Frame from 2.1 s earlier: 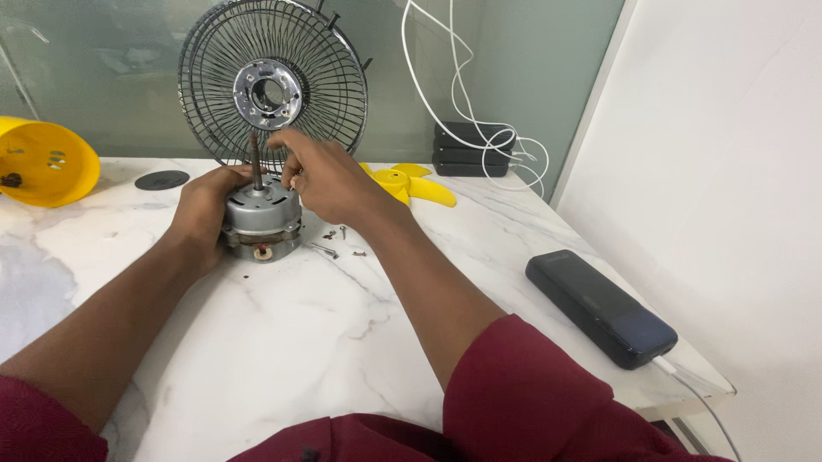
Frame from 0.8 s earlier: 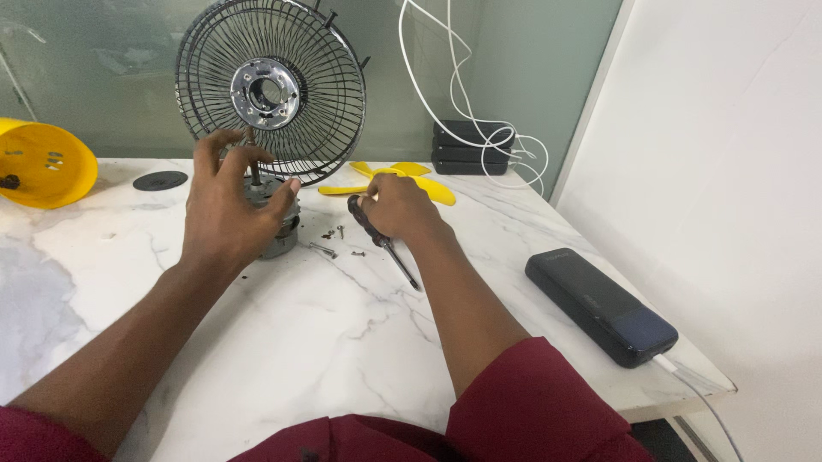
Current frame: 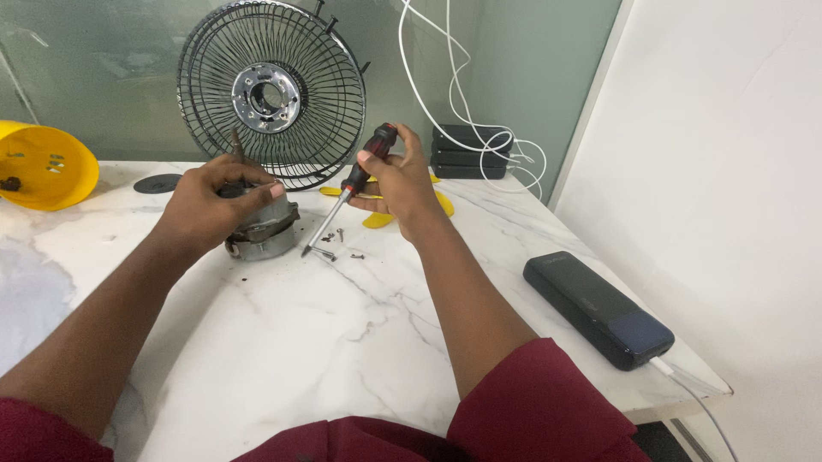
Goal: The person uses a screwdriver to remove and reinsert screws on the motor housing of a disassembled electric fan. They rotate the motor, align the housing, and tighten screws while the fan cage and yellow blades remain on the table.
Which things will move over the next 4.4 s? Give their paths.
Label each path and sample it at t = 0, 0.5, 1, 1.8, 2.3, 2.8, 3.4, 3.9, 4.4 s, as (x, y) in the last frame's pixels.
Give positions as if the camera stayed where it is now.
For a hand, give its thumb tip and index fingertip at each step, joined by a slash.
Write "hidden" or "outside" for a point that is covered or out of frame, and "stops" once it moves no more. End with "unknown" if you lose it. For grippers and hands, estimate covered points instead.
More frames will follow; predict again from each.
red and black screwdriver: (352, 187) (344, 114) (345, 103) (346, 111) (333, 97) (343, 109) (318, 88) (308, 88) (296, 81)
left hand: (283, 194)/(272, 193) (266, 191)/(270, 193) (277, 201)/(275, 202) (280, 200)/(277, 199) (279, 190)/(277, 189) (278, 192)/(278, 188) (278, 194)/(278, 190) (276, 189)/(287, 185) (283, 191)/(279, 184)
right hand: (362, 154)/(397, 125) (353, 87)/(418, 45) (353, 75)/(417, 24) (354, 85)/(418, 39) (333, 72)/(394, 21) (344, 79)/(407, 39) (313, 69)/outside (299, 67)/outside (296, 62)/outside

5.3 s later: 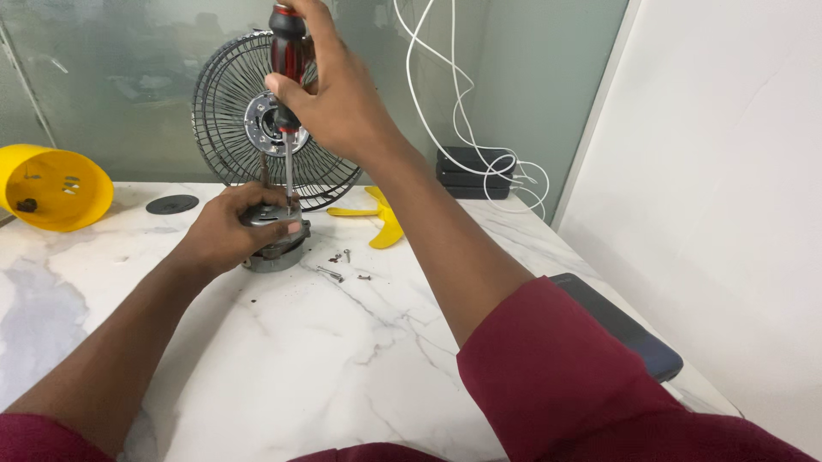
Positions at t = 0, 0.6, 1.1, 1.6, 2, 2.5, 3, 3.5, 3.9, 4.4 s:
left hand: (300, 229)/(287, 212) (300, 222)/(290, 212) (300, 228)/(279, 212) (292, 212)/(289, 210) (293, 213)/(294, 208) (298, 222)/(287, 207) (299, 225)/(287, 204) (300, 228)/(279, 193) (302, 227)/(241, 169) (302, 230)/(243, 167)

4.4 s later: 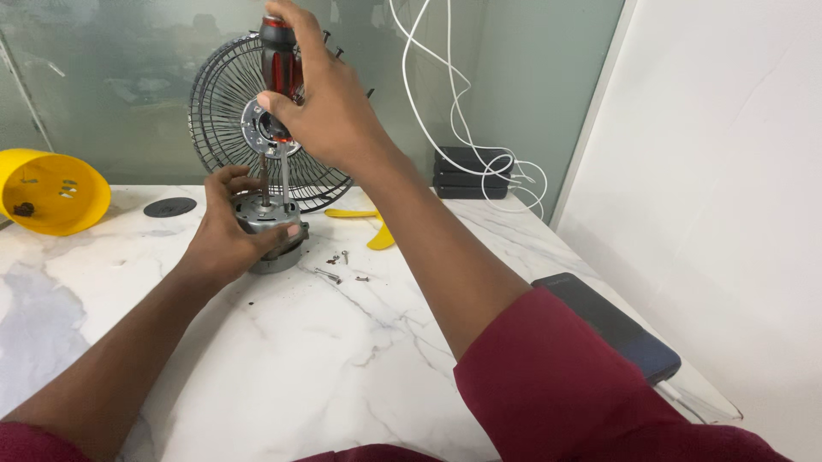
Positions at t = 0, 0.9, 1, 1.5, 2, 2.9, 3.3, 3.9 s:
left hand: (298, 232)/(240, 170) (297, 232)/(243, 172) (299, 229)/(245, 167) (299, 232)/(243, 171) (298, 232)/(244, 170) (301, 239)/(233, 171) (302, 239)/(247, 194) (300, 239)/(246, 199)
right hand: (267, 102)/(282, 4) (273, 96)/(286, 4) (279, 99)/(285, 7) (270, 101)/(282, 9) (263, 106)/(286, 17) (258, 114)/(271, 16) (253, 108)/(267, 9) (254, 90)/(265, 13)

